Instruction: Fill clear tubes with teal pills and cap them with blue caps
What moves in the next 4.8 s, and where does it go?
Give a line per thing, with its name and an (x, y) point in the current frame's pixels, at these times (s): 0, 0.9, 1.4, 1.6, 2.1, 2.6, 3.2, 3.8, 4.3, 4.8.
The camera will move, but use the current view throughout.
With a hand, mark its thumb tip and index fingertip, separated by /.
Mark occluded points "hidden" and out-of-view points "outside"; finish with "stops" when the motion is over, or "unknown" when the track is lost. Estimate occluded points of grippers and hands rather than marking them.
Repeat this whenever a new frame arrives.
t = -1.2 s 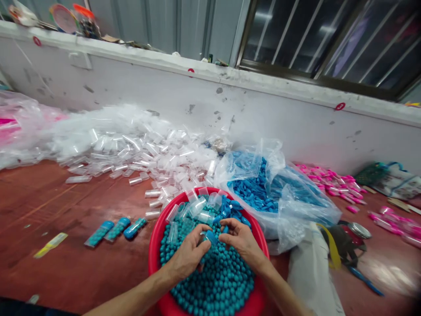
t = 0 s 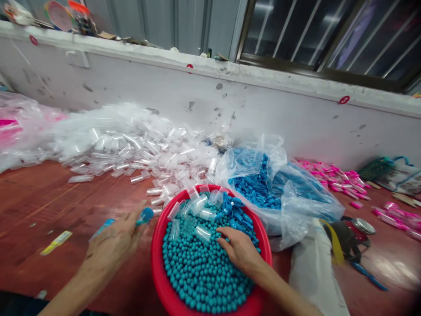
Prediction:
clear plastic tube: (137, 220) (111, 224) stops
blue cap: (147, 214) (104, 232) stops
clear plastic tube: (203, 234) hidden hidden (215, 241) (205, 246) (213, 241) (206, 244) (207, 240) (203, 240) (206, 241)
blue cap: hidden hidden hidden hidden hidden hidden (218, 225) (214, 231) (207, 232) (210, 234)
left hand: (147, 221)/(149, 209) (202, 254)/(208, 250) unknown
right hand: (218, 241)/(213, 231) (238, 228)/(234, 224) (229, 221)/(228, 221) (225, 221)/(227, 219) (230, 232)/(226, 236) (233, 231)/(226, 216) (224, 233)/(216, 220) (221, 234)/(218, 236) (213, 238)/(207, 244) (217, 234)/(215, 215)

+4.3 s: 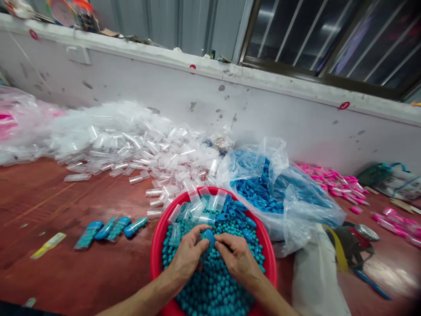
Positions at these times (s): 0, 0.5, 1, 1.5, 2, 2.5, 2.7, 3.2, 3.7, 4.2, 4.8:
clear plastic tube: (205, 244) (208, 245) (209, 253) (210, 259) (206, 261) (98, 255) (103, 254) stops
blue cap: (209, 236) (212, 238) (210, 242) (210, 244) (203, 247) (144, 245) (117, 245) stops
clear plastic tube: hidden hidden hidden hidden hidden hidden (191, 233) (206, 243) (212, 246) (218, 249) (210, 245)
left hand: (213, 239)/(212, 229) (215, 243)/(215, 231) (217, 251)/(220, 233) (215, 251)/(219, 235) (208, 248)/(212, 243) (149, 226)/(152, 214) (185, 237)/(188, 226) (206, 254)/(205, 239) (226, 256)/(226, 246) (236, 242)/(234, 244) (220, 241)/(216, 243)
right hand: (217, 243)/(211, 249) (220, 238)/(218, 218) (202, 278)/(209, 226) (200, 293)/(211, 229) (195, 289)/(204, 232) (195, 234)/(194, 227) (199, 238)/(198, 231) (247, 250)/(240, 240) (243, 239)/(238, 241) (252, 245)/(242, 230) (242, 258)/(234, 261)

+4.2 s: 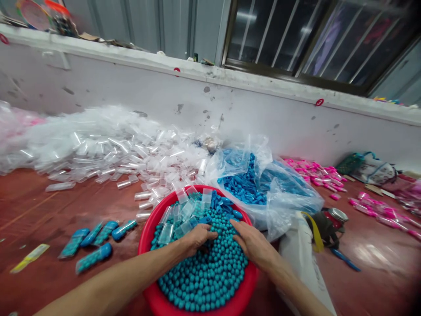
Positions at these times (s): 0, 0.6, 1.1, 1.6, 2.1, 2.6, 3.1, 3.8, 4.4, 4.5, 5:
clear plastic tube: (205, 243) (195, 239) (186, 241) (187, 242) (189, 240) (186, 241) (190, 237) (189, 245) (112, 224) (91, 209) (65, 191)
blue cap: hidden hidden hidden (199, 236) (195, 232) (189, 235) (196, 231) (191, 234) (103, 218) (88, 216) (76, 188)
left hand: (221, 234)/(221, 237) (204, 235)/(202, 237) (194, 241)/(194, 241) (192, 243)/(193, 242) (195, 242)/(198, 229) (193, 237)/(194, 230) (193, 239)/(196, 227) (193, 237)/(194, 233) (115, 222)/(117, 207) (129, 224)/(135, 210) (189, 256)/(197, 255)
right hand: (236, 236)/(227, 223) (226, 249)/(220, 252) (206, 239)/(203, 240) (204, 238)/(200, 237) (199, 232)/(196, 238) (196, 242)/(191, 250) (193, 240)/(193, 220) (179, 265)/(188, 227) (200, 215)/(201, 201) (199, 214)/(199, 200) (198, 243)/(193, 249)

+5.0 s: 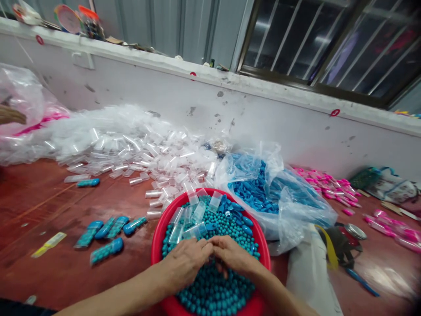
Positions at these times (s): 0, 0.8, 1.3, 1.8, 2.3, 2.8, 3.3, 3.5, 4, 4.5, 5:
blue cap: hidden hidden hidden hidden hidden (218, 235) (212, 235) (211, 235) (209, 235) (209, 241) (210, 235)
left hand: (200, 258)/(207, 258) (226, 251)/(226, 248) (210, 246)/(212, 240) (215, 253)/(215, 251) (215, 247)/(212, 243) (213, 238)/(209, 242) (216, 245)/(215, 239) (216, 243)/(216, 235) (212, 239)/(211, 230) (213, 243)/(214, 236) (212, 240)/(214, 228)
right hand: (210, 246)/(205, 251) (219, 233)/(218, 233) (226, 250)/(216, 241) (224, 243)/(216, 242) (232, 227)/(229, 226) (230, 236)/(224, 240) (219, 238)/(215, 245) (217, 237)/(212, 245) (215, 240)/(210, 252) (217, 246)/(214, 259) (217, 237)/(214, 218)

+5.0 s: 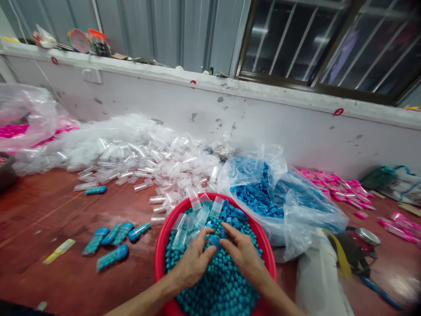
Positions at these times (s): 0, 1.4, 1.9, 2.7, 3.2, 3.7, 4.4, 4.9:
clear plastic tube: (210, 248) (113, 268) stops
blue cap: (214, 241) (126, 261) stops
clear plastic tube: hidden hidden hidden (193, 245) (205, 249) (203, 252) hidden hidden
left hand: (215, 247)/(217, 234) (91, 218)/(98, 207) (106, 191)/(109, 190) (169, 242)/(179, 229) (192, 256)/(198, 249) (201, 264)/(210, 253) (190, 260)/(196, 249) (189, 272)/(191, 272)

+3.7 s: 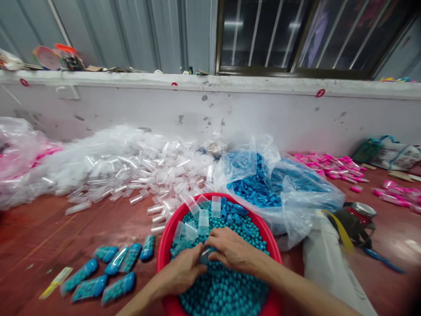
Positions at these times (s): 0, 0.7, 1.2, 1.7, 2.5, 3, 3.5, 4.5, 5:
clear plastic tube: (206, 255) hidden hidden hidden (206, 259) (211, 262) (210, 265) (213, 267) (214, 268)
blue cap: hidden hidden hidden hidden (224, 242) (215, 249) (213, 254) (216, 255) (211, 254)
left hand: (204, 268)/(213, 255) (193, 266)/(198, 254) (194, 278)/(197, 278) unknown
right hand: (209, 260)/(206, 249) (225, 234)/(223, 233) (220, 251)/(219, 253) (236, 239)/(231, 226) (229, 247)/(224, 245) (222, 248)/(215, 250) (220, 258)/(219, 270) (221, 249)/(218, 239) (209, 296)/(212, 246)

